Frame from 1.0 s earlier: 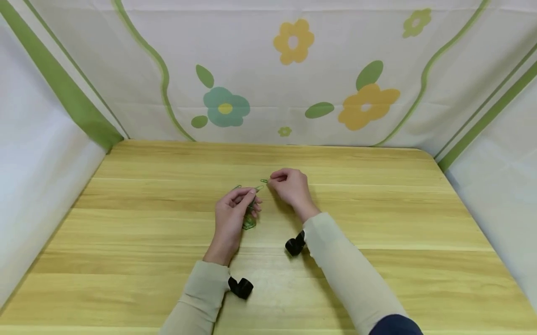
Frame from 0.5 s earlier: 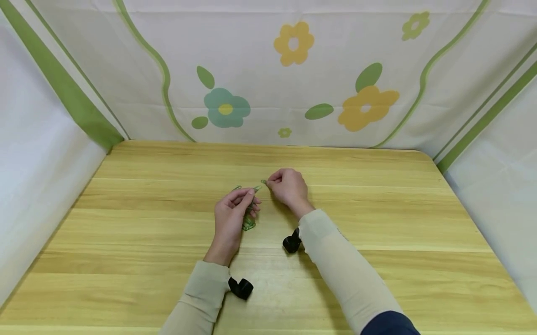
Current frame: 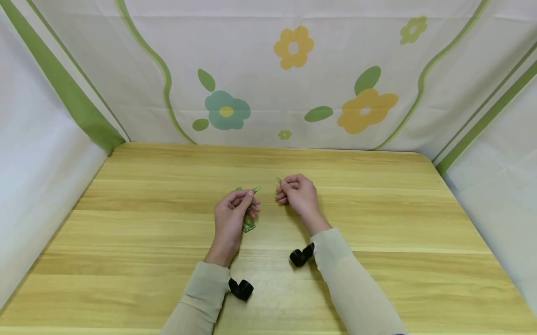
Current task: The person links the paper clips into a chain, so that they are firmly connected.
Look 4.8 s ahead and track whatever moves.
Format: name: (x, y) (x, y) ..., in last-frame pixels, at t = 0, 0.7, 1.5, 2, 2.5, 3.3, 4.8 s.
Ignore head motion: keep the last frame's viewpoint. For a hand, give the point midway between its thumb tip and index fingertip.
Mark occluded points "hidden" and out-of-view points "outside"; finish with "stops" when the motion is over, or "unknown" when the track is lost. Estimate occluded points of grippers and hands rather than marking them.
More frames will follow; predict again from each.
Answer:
green paper clip chain: (249, 223) (251, 225) (250, 224) (250, 224) (251, 223) (255, 225) (262, 222)
green paper clip: (279, 181) (282, 196) (279, 196) (278, 194) stops
left hand: (253, 193) (257, 196) (257, 197) (255, 197) (257, 198) (266, 201) (271, 204)
right hand: (281, 183) (284, 197) (282, 197) (282, 196) (279, 193) (274, 198) (276, 197)

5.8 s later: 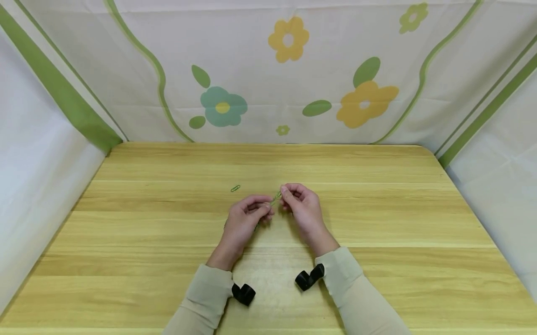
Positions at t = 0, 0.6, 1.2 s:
green paper clip chain: (265, 215) (216, 218) (152, 221)
left hand: (271, 204) (269, 205) (140, 170)
right hand: (280, 190) (275, 195) (239, 186)

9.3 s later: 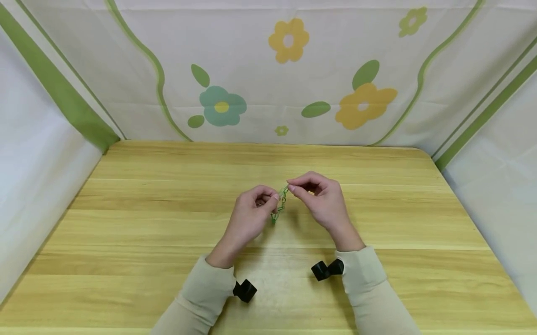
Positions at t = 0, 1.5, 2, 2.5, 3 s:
green paper clip chain: (278, 210) (272, 208) (281, 214) (284, 214) (289, 209)
left hand: (280, 200) (271, 194) (276, 201) (273, 210) (275, 202)
right hand: (290, 187) (283, 195) (299, 197) (307, 203) (310, 200)

